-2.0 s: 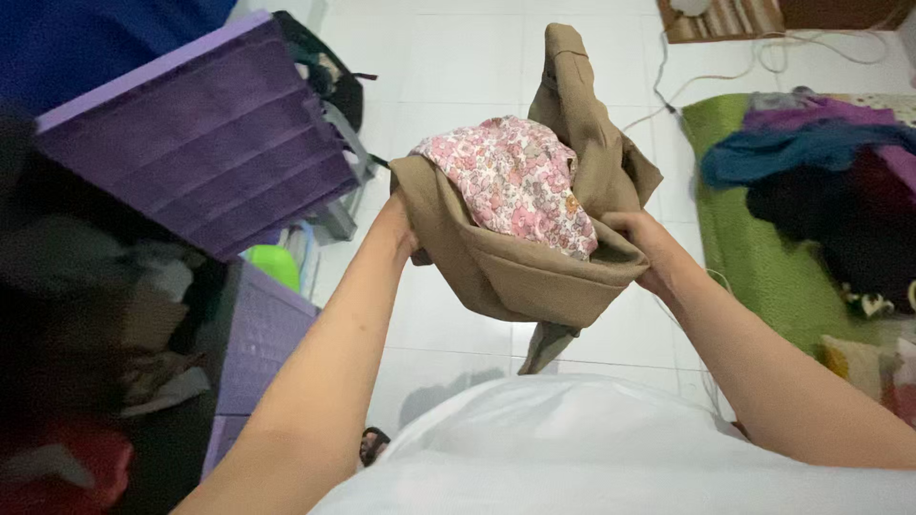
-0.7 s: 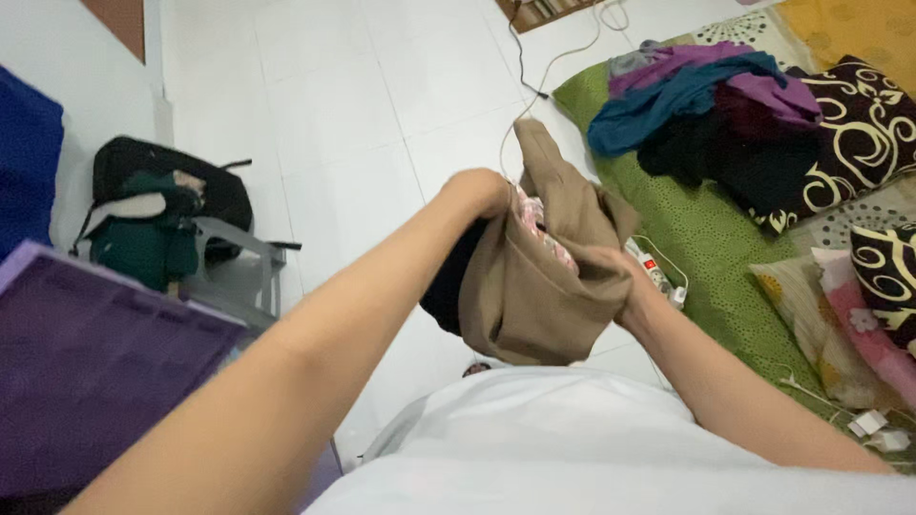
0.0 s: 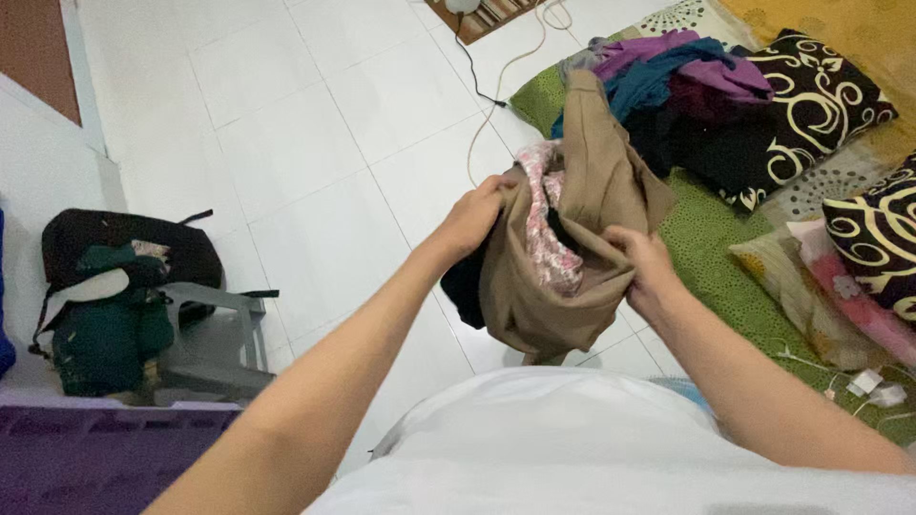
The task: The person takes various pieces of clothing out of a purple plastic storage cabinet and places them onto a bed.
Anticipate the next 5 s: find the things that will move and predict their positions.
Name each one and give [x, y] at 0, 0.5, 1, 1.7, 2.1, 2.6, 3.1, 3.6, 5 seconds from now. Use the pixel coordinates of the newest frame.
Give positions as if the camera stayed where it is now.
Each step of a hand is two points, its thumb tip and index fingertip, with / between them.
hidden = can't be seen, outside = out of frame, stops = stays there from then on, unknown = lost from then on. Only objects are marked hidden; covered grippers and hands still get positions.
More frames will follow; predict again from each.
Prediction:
bundle of khaki and pink floral clothes: [561, 240] [587, 200] [594, 201] [622, 170] [637, 146] [644, 136] [659, 126] [709, 67] [660, 77]
left hand: [501, 196]/[510, 181] [545, 161]/[534, 122] [548, 156]/[541, 119] [577, 112]/[572, 80] [602, 71]/[598, 41] [614, 52]/[611, 27] [617, 37]/[622, 16] outside outside
right hand: [606, 232]/[609, 228] [628, 192]/[646, 185] [628, 192]/[656, 186] [659, 145]/[685, 136] [686, 103]/[711, 86] [695, 85]/[721, 69] [717, 69]/[739, 59] outside outside

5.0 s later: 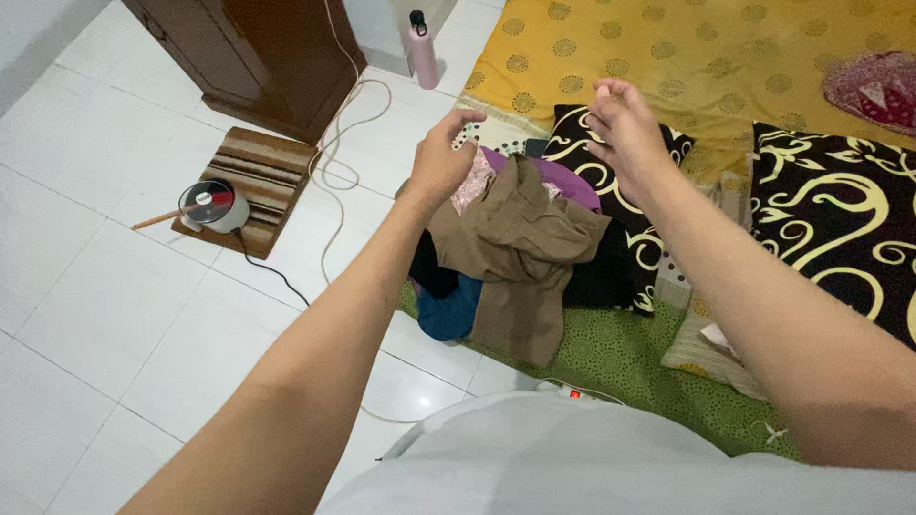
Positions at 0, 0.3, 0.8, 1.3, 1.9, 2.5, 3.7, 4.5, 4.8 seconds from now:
left hand: [471, 145]/[479, 117] [485, 161]/[486, 125] [496, 202]/[489, 169] [476, 285]/[467, 249] [365, 393]/[348, 352] outside outside outside outside
right hand: [598, 97]/[593, 82] [587, 121]/[587, 111] [576, 202]/[582, 165] [531, 281]/[529, 232] [403, 397]/[399, 330] outside/[274, 462] outside outside outside

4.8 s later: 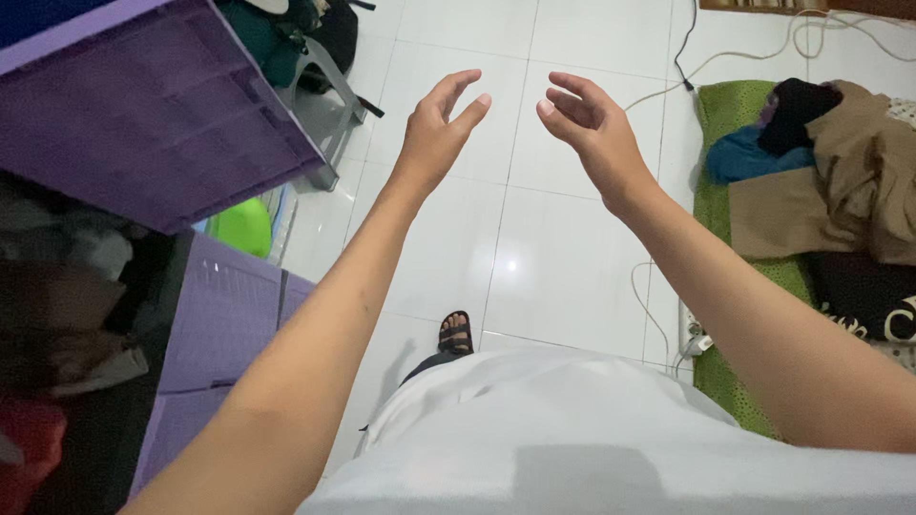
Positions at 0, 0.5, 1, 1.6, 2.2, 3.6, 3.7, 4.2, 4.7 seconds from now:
bundle of brown, pale grey and black clothes: [69, 308] [69, 308] [69, 308] [69, 308] [69, 308] [108, 436] [132, 447] [131, 473] [116, 472]
left hand: [487, 101]/[476, 71] [435, 153]/[420, 123] [307, 237]/[294, 211] [114, 390]/[96, 366] [6, 425]/outside [92, 489]/[60, 503] outside outside outside
right hand: [542, 107]/[554, 78] [500, 151]/[507, 114] [366, 220]/[372, 175] [162, 350]/[174, 294] [8, 412]/[30, 358] [63, 353]/[96, 267] [93, 355]/[100, 267] [151, 394]/[150, 370] [59, 469]/[131, 424]

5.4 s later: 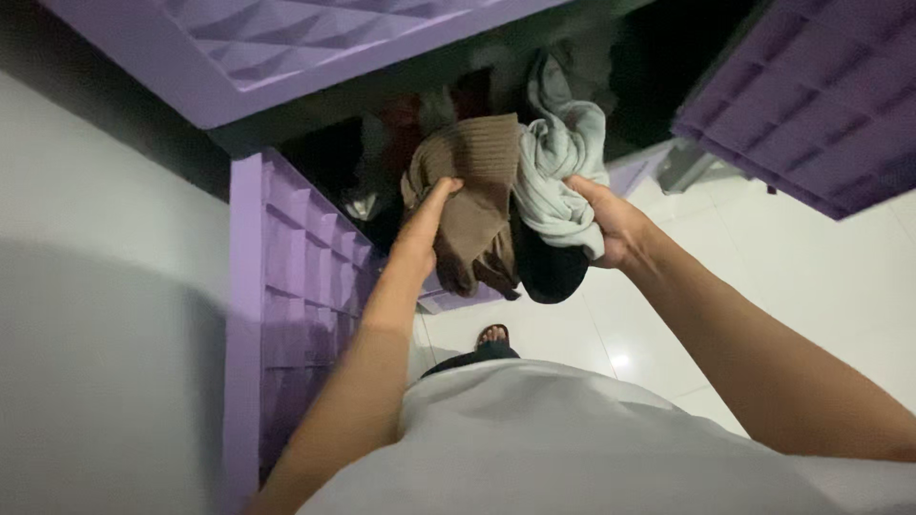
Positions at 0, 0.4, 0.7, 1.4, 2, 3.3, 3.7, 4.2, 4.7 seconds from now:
bundle of brown, pale grey and black clothes: [512, 200] [608, 232] [721, 272] outside outside outside outside outside outside
left hand: [453, 182]/[462, 186] [555, 196]/[566, 202] [677, 218]/[681, 224] outside outside outside outside outside outside
right hand: [558, 179]/[531, 191] [686, 225]/[650, 232] [830, 290]/[781, 278] outside outside outside outside outside outside

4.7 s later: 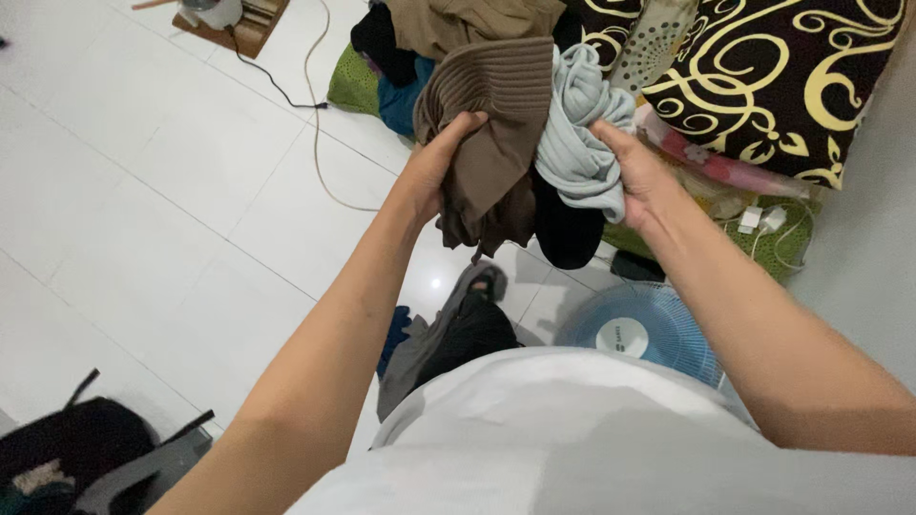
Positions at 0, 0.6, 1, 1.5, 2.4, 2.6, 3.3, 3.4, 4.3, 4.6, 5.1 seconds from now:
bundle of brown, pale grey and black clothes: [527, 146] [533, 84] outside outside outside outside outside outside outside outside hidden
left hand: [480, 116]/[490, 128] [492, 48]/[502, 68] outside outside outside outside [454, 70]/[429, 40] [448, 90]/[423, 62] [423, 184]/[393, 157] [422, 230]/[394, 201] [416, 315]/[391, 280]
right hand: [584, 124]/[564, 120] [590, 72]/[572, 74] outside outside outside outside [501, 34]/[507, 3] [493, 53]/[499, 21] [486, 157]/[488, 120] [487, 213]/[488, 177] [485, 297]/[488, 255]

